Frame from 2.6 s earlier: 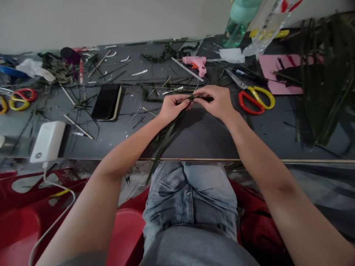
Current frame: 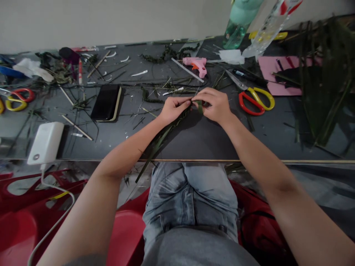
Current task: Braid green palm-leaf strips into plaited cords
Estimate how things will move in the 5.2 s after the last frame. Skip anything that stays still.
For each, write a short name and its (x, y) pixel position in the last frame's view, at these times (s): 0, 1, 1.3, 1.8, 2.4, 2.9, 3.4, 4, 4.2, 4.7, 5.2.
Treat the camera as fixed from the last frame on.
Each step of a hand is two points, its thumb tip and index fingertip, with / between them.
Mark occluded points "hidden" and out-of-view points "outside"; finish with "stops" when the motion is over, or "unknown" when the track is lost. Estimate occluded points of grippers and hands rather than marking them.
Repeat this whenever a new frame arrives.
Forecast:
left hand: (194, 102)/(196, 103) (186, 103)/(191, 96) (187, 101)/(193, 96) (187, 100)/(193, 97) (190, 103)/(196, 103) (194, 105)/(196, 105) (192, 100)/(196, 101) (191, 102)/(194, 102) (190, 103)/(194, 103) (184, 96)/(187, 96) (189, 88)/(189, 100)
right hand: (193, 103)/(190, 102) (190, 102)/(189, 101) (192, 99)/(190, 99) (193, 100)/(190, 97) (193, 100)/(189, 99) (195, 103)/(189, 101) (194, 98)/(193, 93) (194, 102)/(193, 101) (192, 103)/(193, 102) (204, 91)/(200, 86) (225, 72)/(217, 69)

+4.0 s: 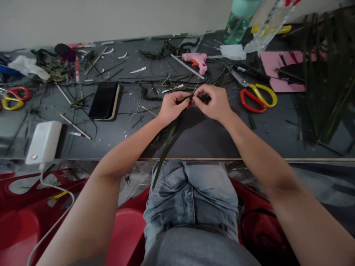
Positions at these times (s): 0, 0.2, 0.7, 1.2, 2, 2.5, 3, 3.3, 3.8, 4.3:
green palm-leaf braid with loose strips: (180, 111) (180, 111) (179, 107) (177, 107) (181, 109) (180, 108) (173, 102) (167, 112) (168, 115) (166, 115)
pink hot glue gun: (197, 59) (197, 59) (197, 59) (197, 59) (197, 59) (197, 59) (197, 59) (197, 59) (196, 58) (198, 82)
left hand: (191, 99)/(194, 100) (189, 101)/(194, 101) (184, 94)/(186, 93) (189, 84)/(188, 97) (191, 96)/(192, 93) (190, 94)/(191, 91) (180, 107)/(189, 99) (175, 119)/(185, 117) (177, 123)/(183, 119) (177, 122)/(182, 120)
right hand: (194, 99)/(193, 99) (191, 100)/(192, 100) (204, 88)/(200, 83) (226, 68)/(218, 64) (215, 72)/(206, 73) (198, 94)/(193, 79) (204, 95)/(204, 100) (202, 84)/(210, 94) (188, 69)/(202, 64) (191, 93)/(201, 87)

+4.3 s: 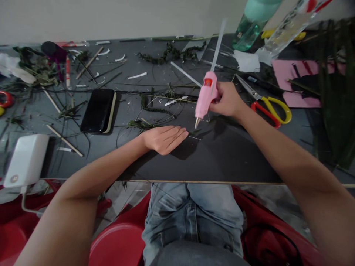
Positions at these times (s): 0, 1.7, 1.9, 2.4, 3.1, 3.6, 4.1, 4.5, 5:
green palm-leaf braid with loose strips: (169, 131) (171, 132) (172, 131) (173, 140) (178, 130) (177, 129) (176, 125) stops
pink hot glue gun: (207, 95) (207, 103) (208, 101) (205, 54) (192, 65) stops
left hand: (182, 139)/(187, 137) (183, 138)/(188, 136) (182, 138)/(186, 135) (183, 147)/(186, 148) (185, 133)/(189, 131) (183, 129)/(189, 128) (182, 124)/(188, 122) (186, 121)/(194, 120) (188, 123)/(194, 121)
right hand: (198, 105)/(209, 99) (204, 107)/(201, 105) (203, 107)/(203, 105) (196, 68)/(200, 60) (211, 119)/(206, 122) (201, 128)/(201, 128) (199, 122)/(198, 122) (201, 121)/(198, 114) (201, 125)/(199, 117)

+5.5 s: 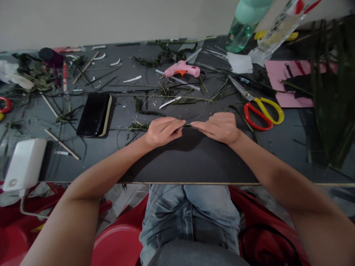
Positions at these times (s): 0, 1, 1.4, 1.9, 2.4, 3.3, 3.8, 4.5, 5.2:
green palm-leaf braid with loose strips: (171, 127) (169, 129) (171, 132) (172, 133) (172, 133) (170, 131) (170, 129) (173, 131) (182, 132)
left hand: (180, 125)/(185, 124) (180, 134)/(186, 131) (182, 141)/(187, 139) (183, 144)/(192, 143) (182, 144)/(190, 142) (179, 136)/(186, 133) (177, 132)/(186, 128) (187, 117)/(188, 116) (196, 119)/(197, 116)
right hand: (196, 126)/(190, 124) (203, 123)/(197, 96) (194, 132)/(190, 128) (194, 135)/(194, 136) (194, 134)/(194, 137) (205, 108)/(203, 111) (195, 127)/(192, 121) (199, 120)/(208, 92) (198, 115)/(200, 118)

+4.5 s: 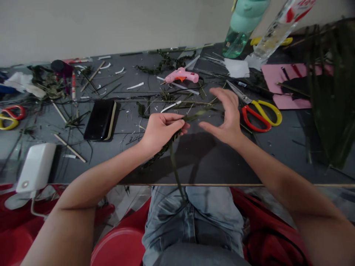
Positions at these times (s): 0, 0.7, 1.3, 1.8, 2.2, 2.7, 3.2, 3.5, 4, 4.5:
green palm-leaf braid with loose strips: (174, 134) (183, 135) (181, 135) (179, 134) (177, 127) (173, 125) (180, 131) (180, 130) (179, 131) (180, 136)
left hand: (187, 121)/(188, 119) (195, 122)/(197, 120) (193, 118)/(192, 118) (188, 118)/(187, 116) (184, 113)/(186, 112) (178, 108)/(179, 107) (189, 117)/(191, 114) (187, 115)/(189, 112) (186, 115)/(189, 114) (188, 123)/(193, 119)
right hand: (199, 123)/(206, 97) (197, 119)/(199, 121) (200, 118)/(198, 104) (207, 108)/(202, 104) (201, 101)/(201, 105) (210, 103)/(206, 101) (194, 107)/(195, 107) (193, 106)/(194, 106) (190, 112)/(188, 114) (193, 107)/(201, 125)

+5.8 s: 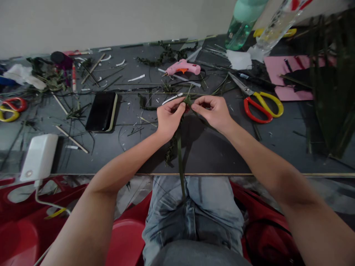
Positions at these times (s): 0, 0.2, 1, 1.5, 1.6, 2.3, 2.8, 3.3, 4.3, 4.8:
green palm-leaf braid with loose strips: (179, 122) (175, 115) (184, 124) (185, 125) (185, 125) (180, 122) stops
left hand: (184, 101)/(187, 97) (179, 96)/(183, 93) (193, 111)/(200, 108) (198, 111)/(201, 110) (198, 111)/(201, 110) (190, 106)/(193, 99) (185, 103)/(189, 99) (193, 109)/(195, 102) (188, 99)/(189, 98) (185, 96)/(187, 98)
right hand: (188, 106)/(192, 110) (186, 109)/(193, 113) (193, 105)/(196, 106) (197, 106)/(198, 109) (197, 106)/(199, 109) (188, 108)/(194, 109) (188, 108)/(192, 111) (191, 103)/(193, 101) (186, 106)/(191, 113) (185, 107)/(188, 114)

